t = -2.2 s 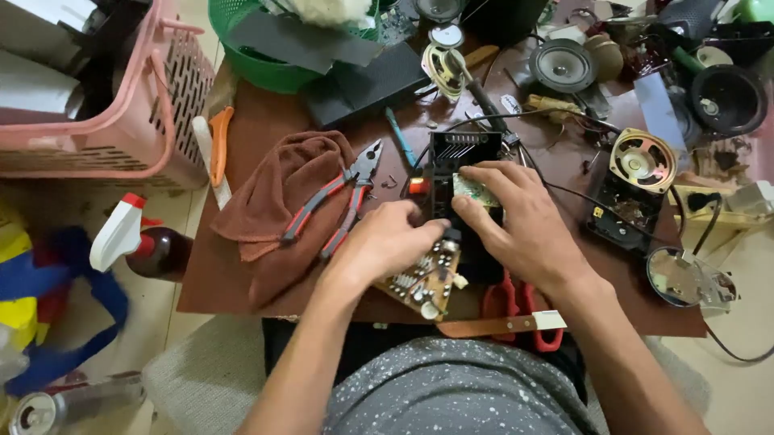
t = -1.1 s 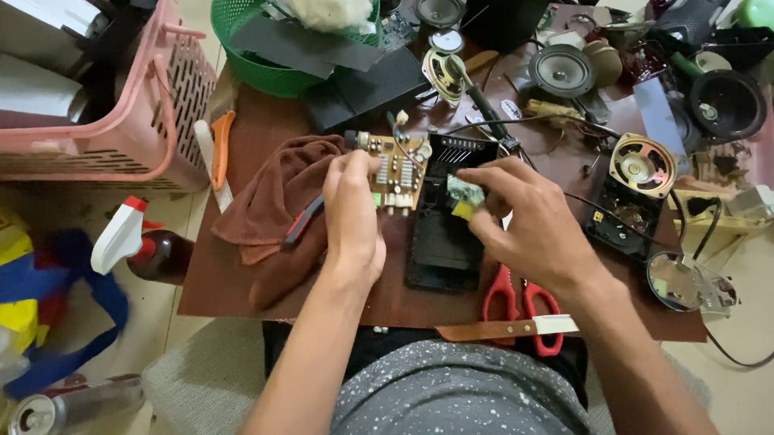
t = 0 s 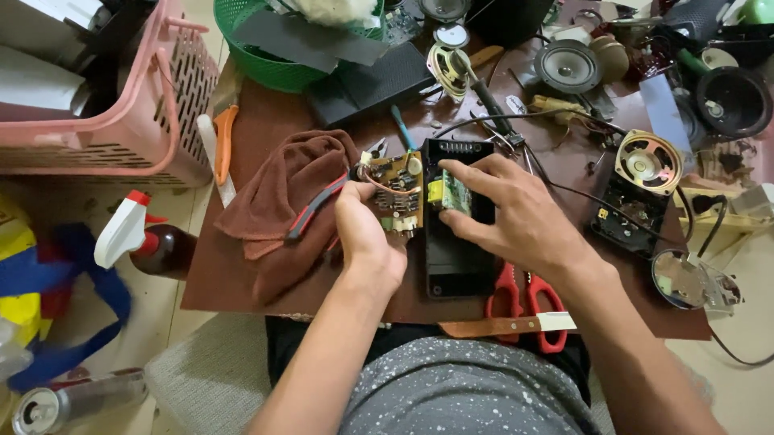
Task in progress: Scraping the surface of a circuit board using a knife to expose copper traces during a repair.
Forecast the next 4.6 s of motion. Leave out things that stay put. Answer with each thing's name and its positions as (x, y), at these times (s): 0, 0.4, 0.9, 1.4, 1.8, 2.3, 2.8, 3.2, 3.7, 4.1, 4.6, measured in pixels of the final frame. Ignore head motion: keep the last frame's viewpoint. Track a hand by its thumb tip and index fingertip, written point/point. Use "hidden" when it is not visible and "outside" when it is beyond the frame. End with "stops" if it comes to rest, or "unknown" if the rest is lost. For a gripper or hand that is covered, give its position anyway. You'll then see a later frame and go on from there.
brown circuit board with knob: (392, 191) (381, 164) (359, 143) (356, 152) stops
small green circuit board with yellow transformer: (451, 193) (458, 193) (448, 196) (443, 191) (446, 192) (453, 194) (455, 194) (456, 186) (460, 188) (462, 197) (467, 195)
black plastic speaker housing: (460, 230) (445, 224) (442, 222) (442, 225) (450, 226) (450, 227) (451, 230) (449, 225) (457, 225) (457, 229) (460, 232)
left hand: (375, 186)/(389, 171) (372, 176)/(379, 151) (375, 158)/(337, 156) (390, 169)/(326, 147) (417, 212)/(416, 177) (426, 208)/(423, 200) (424, 209)/(421, 200) (429, 212)/(422, 198) (433, 216)/(425, 203) (436, 215)/(426, 203) (445, 220)/(437, 204)
right hand: (445, 217)/(442, 158) (473, 219)/(449, 164) (456, 217)/(437, 163) (435, 215)/(441, 164) (448, 218)/(443, 159) (456, 223)/(445, 169) (443, 217)/(451, 173) (443, 205)/(469, 171) (451, 211)/(459, 168) (456, 226)/(459, 170) (455, 215)/(468, 177)

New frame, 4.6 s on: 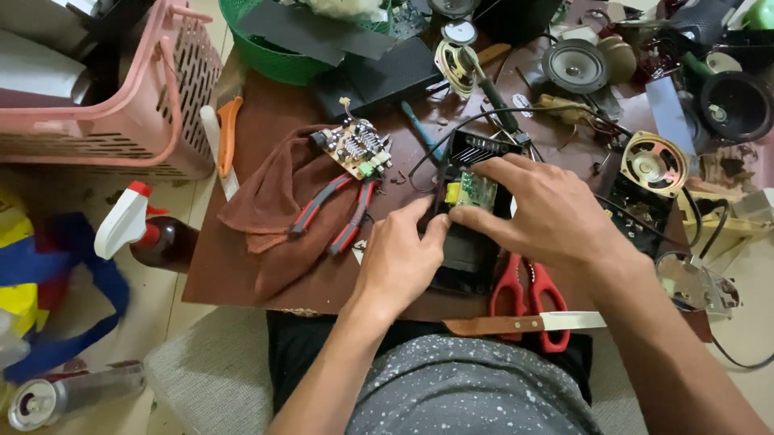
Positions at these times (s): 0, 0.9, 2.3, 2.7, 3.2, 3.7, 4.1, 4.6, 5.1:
small green circuit board with yellow transformer: (473, 191) (475, 197) (479, 198) (481, 197) (457, 191) (478, 198) stops
left hand: (450, 215)/(441, 200) (448, 204)/(452, 226) (458, 218)/(452, 208) (459, 221)/(450, 212) (448, 202)/(437, 195) (474, 177)/(448, 189) (475, 185)/(447, 189) (467, 187)/(426, 166) (463, 187)/(455, 188)
right hand: (461, 211)/(473, 173) (465, 217)/(466, 177) (463, 212)/(473, 180) (466, 209)/(478, 182) (450, 189)/(449, 172) (478, 190)/(503, 149) (490, 168)/(507, 171) (489, 168)/(493, 177) (498, 171)/(487, 185)

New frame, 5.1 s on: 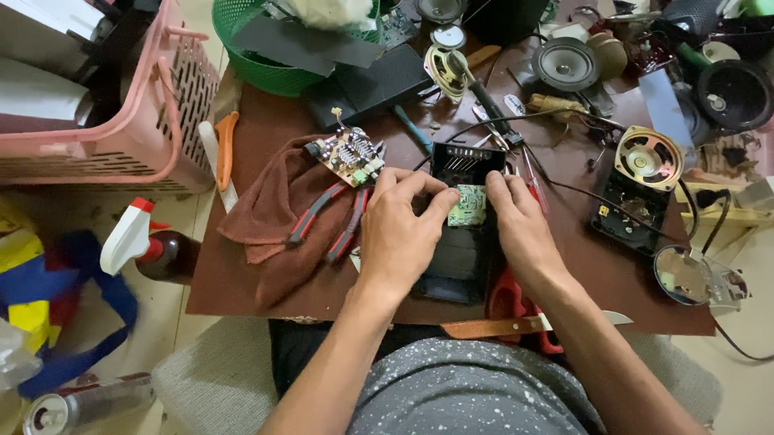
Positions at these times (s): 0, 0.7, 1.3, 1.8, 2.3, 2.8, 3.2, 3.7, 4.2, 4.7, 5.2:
brown circuit board with knob: (350, 155) (350, 155) (354, 157) (355, 144) (466, 140) (481, 157) (465, 164) stops
left hand: (452, 191)/(445, 192) (432, 176)/(424, 186) (338, 159)/(309, 137) (337, 159)/(328, 148) (433, 163)/(432, 153) (438, 171)/(456, 161) (442, 177)/(446, 129) (422, 176)/(420, 156) (420, 168)/(421, 154) (428, 160)/(424, 156) (424, 173)/(424, 161)
right hand: (487, 173)/(478, 187) (510, 154)/(499, 167) (515, 164)/(501, 167) (499, 173)/(492, 176) (531, 158)/(519, 152) (523, 157)/(507, 149) (510, 163)/(507, 154) (503, 168)/(501, 152) (512, 162)/(511, 154) (505, 159)/(494, 172) (500, 158)/(491, 172)

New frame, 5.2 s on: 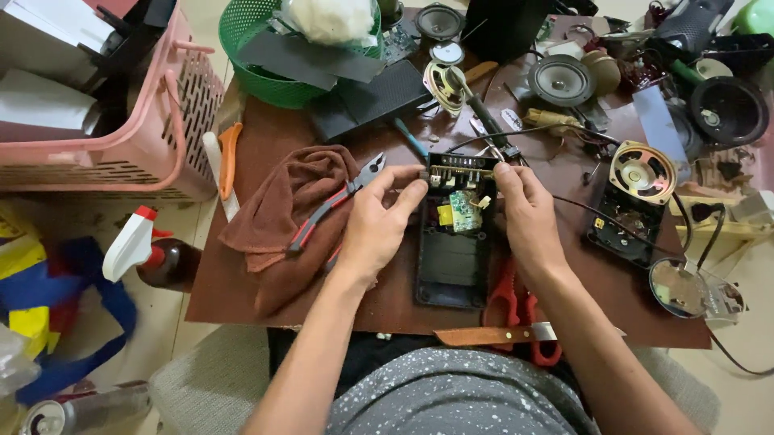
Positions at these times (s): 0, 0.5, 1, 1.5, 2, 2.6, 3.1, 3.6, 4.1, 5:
brown circuit board with knob: (460, 174) (460, 175) (460, 175) (464, 157) (523, 131) (545, 121) (509, 139) (509, 143) (504, 149) (476, 140)
small green circuit board with yellow transformer: (463, 211) (463, 211) (463, 211) (466, 192) (513, 165) (534, 162) (507, 176) (506, 178) (501, 181) (478, 174)
black plastic speaker housing: (456, 234) (459, 236) (455, 236) (470, 222) (511, 199) (530, 194) (500, 205) (497, 206) (492, 210) (472, 203)
black front cover with speaker: (370, 100) (370, 100) (370, 100) (370, 100) (380, 96) (373, 116) (362, 101) (383, 142) (408, 156) (402, 150)
left hand: (424, 183)/(424, 171) (425, 183)/(427, 176) (447, 203)/(425, 211) (456, 194)/(440, 210) (358, 146)/(340, 117) (387, 143)/(365, 135) (368, 112)/(351, 118) (352, 137)/(386, 135) (359, 166)/(426, 157) (427, 204)/(391, 171)
right hand: (498, 169)/(490, 182) (500, 167)/(488, 179) (492, 172)/(488, 187) (488, 179)/(492, 172) (526, 165)/(504, 175) (573, 152)/(537, 167) (540, 157)/(506, 173) (531, 161)/(506, 170) (523, 165)/(474, 167) (519, 167)/(486, 170)

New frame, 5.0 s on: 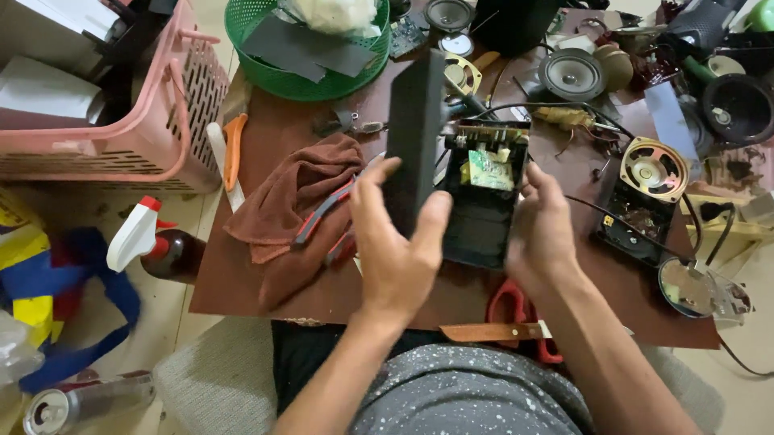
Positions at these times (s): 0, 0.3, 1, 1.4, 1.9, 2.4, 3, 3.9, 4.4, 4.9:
brown circuit board with knob: (486, 135) (517, 123) hidden hidden hidden hidden hidden hidden hidden hidden
small green circuit board with yellow transformer: (489, 169) (503, 162) hidden hidden hidden hidden hidden hidden hidden hidden
black plastic speaker housing: (481, 199) (506, 198) (501, 237) (471, 164) (474, 171) (461, 173) (457, 169) hidden hidden hidden
black front cover with speaker: (414, 143) (437, 161) (505, 152) (519, 174) (510, 187) (497, 185) (498, 205) (463, 210) (434, 191) (448, 196)
black cable: (585, 106) (585, 106) (585, 106) (585, 106) (585, 106) (585, 106) (585, 106) (585, 106) (578, 200) (596, 188)
left hand: (437, 199)/(401, 165) (439, 221)/(417, 181) (430, 177)/(395, 142) (491, 192)/(482, 169) (483, 205)/(469, 176) (478, 194)/(450, 177) (475, 174)/(453, 187) (458, 159)/(462, 192) (420, 147)/(434, 182) (434, 153)/(448, 168)
right hand: (531, 164)/(495, 166) (539, 160)/(526, 171) (595, 160)/(562, 155) (580, 199)/(559, 279) (519, 192)/(542, 183) (511, 165)/(507, 192) (507, 135)/(479, 164) (483, 165)/(485, 196) (623, 171)/(674, 183) outside/(758, 135)

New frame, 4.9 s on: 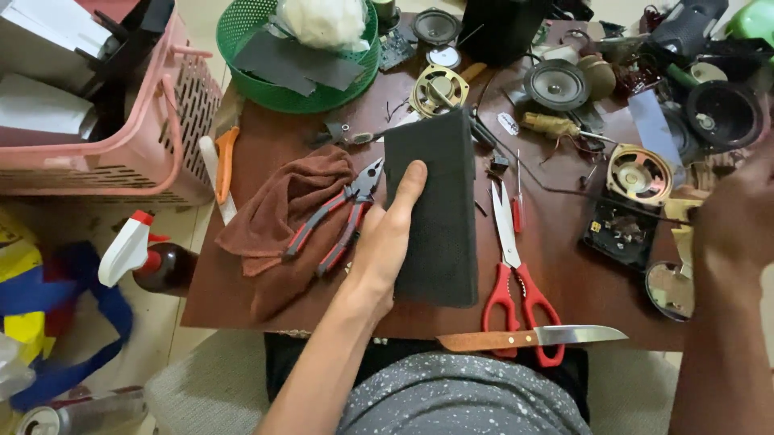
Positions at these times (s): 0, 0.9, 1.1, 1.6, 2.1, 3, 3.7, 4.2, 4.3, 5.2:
black plastic speaker housing: hidden (421, 176) (432, 187) (446, 191) (452, 192) (450, 196) (442, 187) (447, 214) (450, 214) (446, 201)
black front cover with speaker: (433, 205) (380, 189) (390, 200) (401, 202) (408, 204) (405, 205) (396, 193) (395, 222) (399, 223) (399, 212)
black cable: (580, 193) (488, 132) (527, 145) (584, 136) (584, 135) (582, 138) (611, 257) (643, 206) (643, 201) (637, 203)
round grey speaker driver: (556, 86) (556, 86) (556, 86) (556, 86) (556, 86) (556, 86) (559, 84) (560, 91) (566, 92) (525, 122)
left hand: (419, 163)/(435, 177) (364, 134)/(422, 160) (370, 153)/(429, 174) (387, 146)/(434, 179) (389, 150)/(431, 185) (390, 152)/(435, 181) (381, 153)/(428, 177) (379, 172)/(428, 191) (390, 172)/(433, 195) (388, 159)/(431, 179)
right hand: outside/(732, 140) (516, 160)/(500, 165) (500, 151)/(515, 155) (480, 157)/(489, 158) (482, 162)/(486, 163) (474, 172)/(483, 189) (459, 222)/(458, 242) (544, 82)/(542, 102) (547, 78)/(540, 90) (571, 122)/(567, 142)

